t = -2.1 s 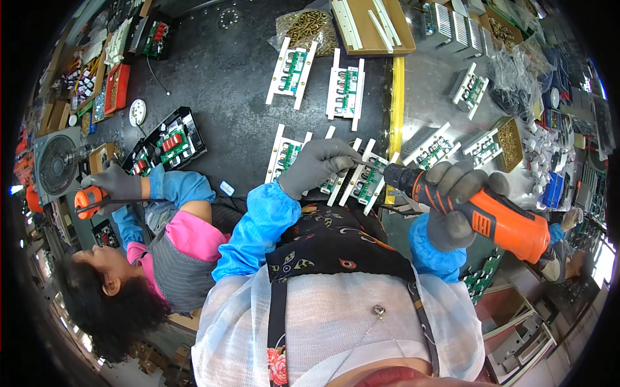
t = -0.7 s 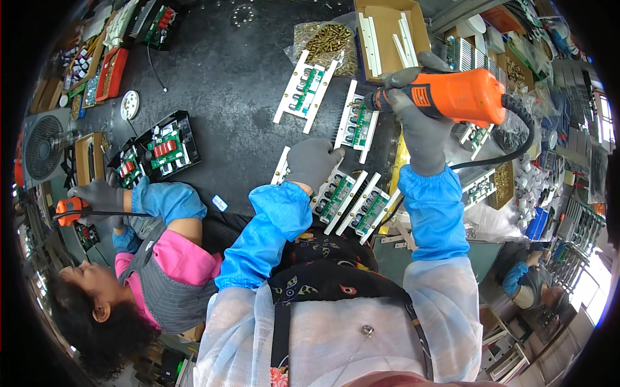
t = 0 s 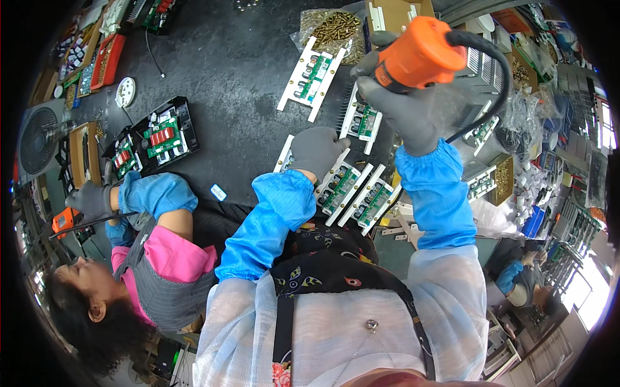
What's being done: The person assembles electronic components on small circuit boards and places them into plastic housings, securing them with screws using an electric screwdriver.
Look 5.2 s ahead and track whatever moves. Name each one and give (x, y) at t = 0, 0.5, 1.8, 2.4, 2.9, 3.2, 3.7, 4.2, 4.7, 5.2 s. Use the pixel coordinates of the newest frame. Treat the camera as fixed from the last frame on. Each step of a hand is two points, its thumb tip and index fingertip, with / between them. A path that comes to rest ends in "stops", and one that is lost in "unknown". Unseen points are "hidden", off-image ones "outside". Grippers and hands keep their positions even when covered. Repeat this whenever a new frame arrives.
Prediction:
orange electric screwdriver: (412, 58) (435, 77) (441, 77) (444, 148) (489, 224) (485, 235) (473, 241) (470, 231) (456, 146) (444, 135)
left hand: (348, 143)/(332, 148) (356, 133)/(339, 138) (353, 134)/(339, 136) (352, 161)/(349, 149) (370, 153)/(381, 150) (347, 142)/(367, 147) (346, 143)/(364, 146) (351, 143)/(372, 154) (349, 139)/(338, 140) (350, 140)/(337, 141)
right hand: (365, 86)/(374, 45) (383, 82)/(405, 40) (384, 80)/(410, 39) (413, 145)/(428, 129) (472, 216)/(516, 182) (456, 239)/(517, 196) (440, 244)/(506, 207) (433, 236)/(493, 202) (406, 129)/(449, 94) (389, 122)/(411, 94)

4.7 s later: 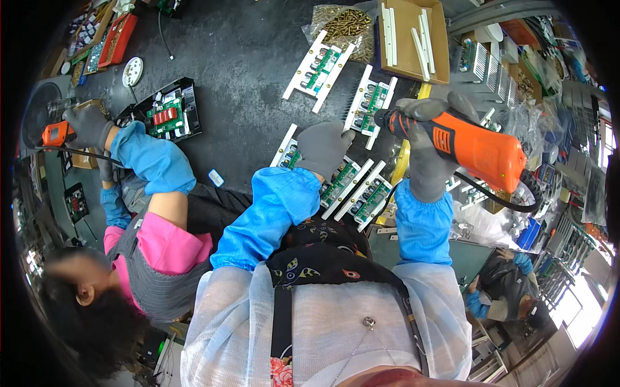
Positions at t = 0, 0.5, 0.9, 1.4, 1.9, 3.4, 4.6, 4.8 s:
orange electric screwdriver: (457, 142) (446, 130) (436, 132) (421, 114) (447, 82) (467, 217) (523, 225) (519, 224)
left hand: (351, 134)/(340, 134) (351, 135)/(339, 135) (354, 135)/(342, 136) (355, 132)/(341, 135) (356, 132)/(343, 134) (348, 30)/(347, 31) (370, 70)/(380, 80) (377, 91)/(385, 100)
right hand: (409, 123)/(453, 91) (393, 115)/(416, 89) (385, 113)/(415, 81) (369, 111)/(379, 80) (399, 76)/(436, 44) (424, 205)/(484, 174) (516, 208)/(529, 199) (508, 212)/(521, 196)

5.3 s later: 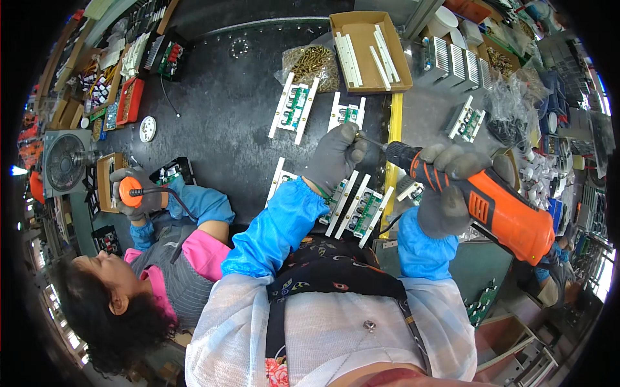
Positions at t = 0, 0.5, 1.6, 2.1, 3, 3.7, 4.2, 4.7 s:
orange electric screwdriver: (477, 198) (476, 154) (444, 116) (441, 113) (399, 70) (435, 89) (457, 199) (457, 205)
circuit board assembly with white rails: (347, 118) (347, 118) (343, 131) stops
left hand: (349, 127)/(357, 131) (353, 153)/(348, 158) (353, 166)/(347, 173) (351, 164)/(346, 171) (350, 162)/(345, 169) (352, 159)/(344, 162) (335, 151)/(352, 150) (338, 147)/(354, 156)
right hand: (449, 198)/(494, 155) (439, 131)/(476, 112) (398, 103)/(428, 76) (394, 105)/(417, 72) (361, 92)/(369, 76) (380, 96)/(402, 66) (418, 188)/(441, 173) (417, 203)/(475, 157)

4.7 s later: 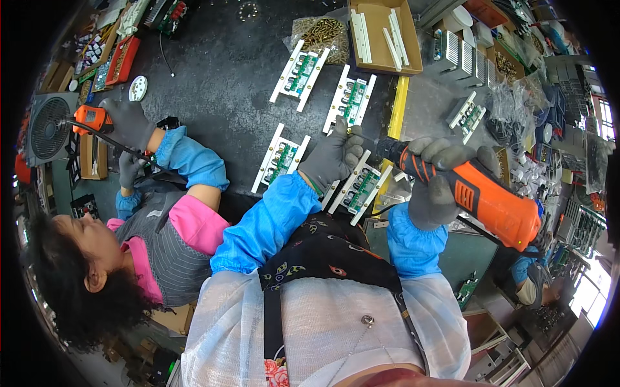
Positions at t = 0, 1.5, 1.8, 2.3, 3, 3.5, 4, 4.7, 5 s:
orange electric screwdriver: (463, 189) (418, 102) (416, 92) (489, 192) (417, 224) stops
circuit board assembly with white rails: (350, 102) (352, 99) (350, 98) (346, 110) (346, 110) (346, 110) (346, 110) (345, 102) (300, 108)
circuit board assembly with white rails: (299, 75) (299, 75) (299, 75) (299, 75) (299, 75) (299, 75) (299, 75) (306, 65) (267, 94)
circuit board assembly with white rails: (280, 161) (280, 161) (280, 161) (287, 167) (289, 148) (270, 156) (226, 20) (219, 17) (219, 17)
circuit board assembly with white rails: (326, 189) (326, 189) (326, 189) (326, 189) (326, 189) (306, 154) (249, 16) (243, 16) (243, 16)
circuit board assembly with white rails: (359, 188) (359, 188) (359, 188) (359, 188) (363, 177) (344, 167) (274, 18) (266, 18) (266, 18)
left hand: (342, 120)/(356, 131) (353, 149)/(358, 137) (352, 145)/(357, 134) (304, 134)/(296, 113) (297, 176)/(278, 134) (272, 181)/(258, 141) (223, 27)/(215, 15) (319, 97)/(297, 62) (272, 119)/(255, 91)
right hand: (435, 177)/(491, 143) (373, 107)/(382, 85) (370, 98)/(387, 73) (462, 180)/(480, 167) (351, 183)/(367, 171) (340, 183)/(345, 160) (277, 24)/(275, 25) (357, 116)/(366, 112) (297, 133)/(311, 113)

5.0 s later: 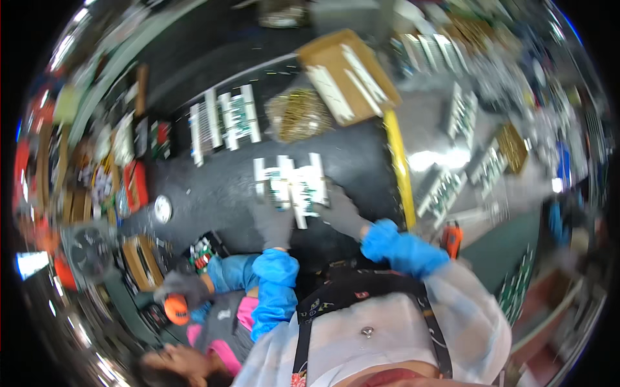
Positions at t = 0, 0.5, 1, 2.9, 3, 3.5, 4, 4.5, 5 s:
circuit board assembly with white rails: (307, 188) (254, 164) stops
circuit board assembly with white rails: (274, 184) (227, 180) stops
circuit board assembly with white rails: (441, 196) (441, 196) (431, 184) (230, 122) (221, 126) (218, 139) stops
circuit board assembly with white rails: (489, 166) (489, 166) (484, 168) (214, 115) (205, 117) (237, 113) stops
finned heat sink with circuit board: (407, 54) (407, 54) (407, 54) (407, 54) (396, 46) (419, 126) (368, 219) stops
finned heat sink with circuit board: (427, 53) (427, 53) (427, 53) (427, 53) (427, 53) (425, 61) (428, 91) (438, 110) (359, 180)
finned heat sink with circuit board: (459, 55) (459, 55) (459, 55) (459, 55) (459, 55) (459, 55) (459, 55) (460, 63) (456, 175)
left hand: (289, 203)/(263, 185) (286, 156)/(269, 137) (429, 209)/(425, 169) (214, 124)/(215, 118) (206, 116)/(199, 113) (413, 44)/(434, 44) (406, 79)/(416, 76) (450, 137)/(435, 95) (376, 206)/(345, 161)
right hand: (316, 208)/(320, 183) (400, 158)/(409, 144) (474, 170)/(492, 161) (390, 66)/(410, 46) (388, 55)/(405, 40) (426, 136)/(433, 120) (465, 118)/(471, 106) (456, 67)/(465, 55) (468, 176)/(472, 151)

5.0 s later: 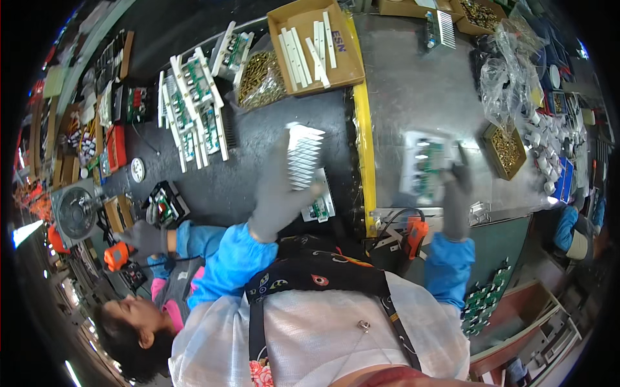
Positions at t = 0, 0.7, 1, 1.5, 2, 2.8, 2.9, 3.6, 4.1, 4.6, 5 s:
finned heat sink with circuit board: (318, 200) (311, 190) (311, 198) (293, 187) (288, 185) (289, 191) stops
finned heat sink with circuit board: (304, 157) (251, 198) stops
finned heat sink with circuit board: (440, 30) (437, 25) (438, 51) (344, 240) (329, 220) stops
finned heat sink with circuit board: (426, 167) (346, 172) stops
bunch of white plastic rails: (294, 58) (294, 58) (294, 58) (294, 58) (294, 58) (294, 58) (294, 58) (305, 48) (290, 46) (304, 146) (321, 152)
few white plastic rails: (322, 48) (322, 48) (322, 48) (322, 48) (322, 48) (331, 34) (327, 37) (325, 63) (316, 67) (386, 156) (366, 159)
left hand: (320, 188)/(292, 135) (335, 204)/(323, 171) (322, 195)/(312, 164) (316, 192)/(313, 154) (310, 181)/(297, 142) (322, 53)/(303, 61) (323, 49)/(293, 61) (319, 52)/(307, 54) (300, 48)/(313, 50) (322, 145)/(324, 143) (338, 162)/(331, 157)
right hand: (444, 170)/(455, 143) (430, 28)/(454, 17) (450, 52)/(460, 41) (364, 248)/(364, 215) (344, 224)/(358, 205) (327, 54)/(341, 37) (328, 53)/(338, 38) (321, 60)/(329, 61) (303, 63)/(304, 61) (382, 171)/(381, 167) (367, 175)/(370, 165)

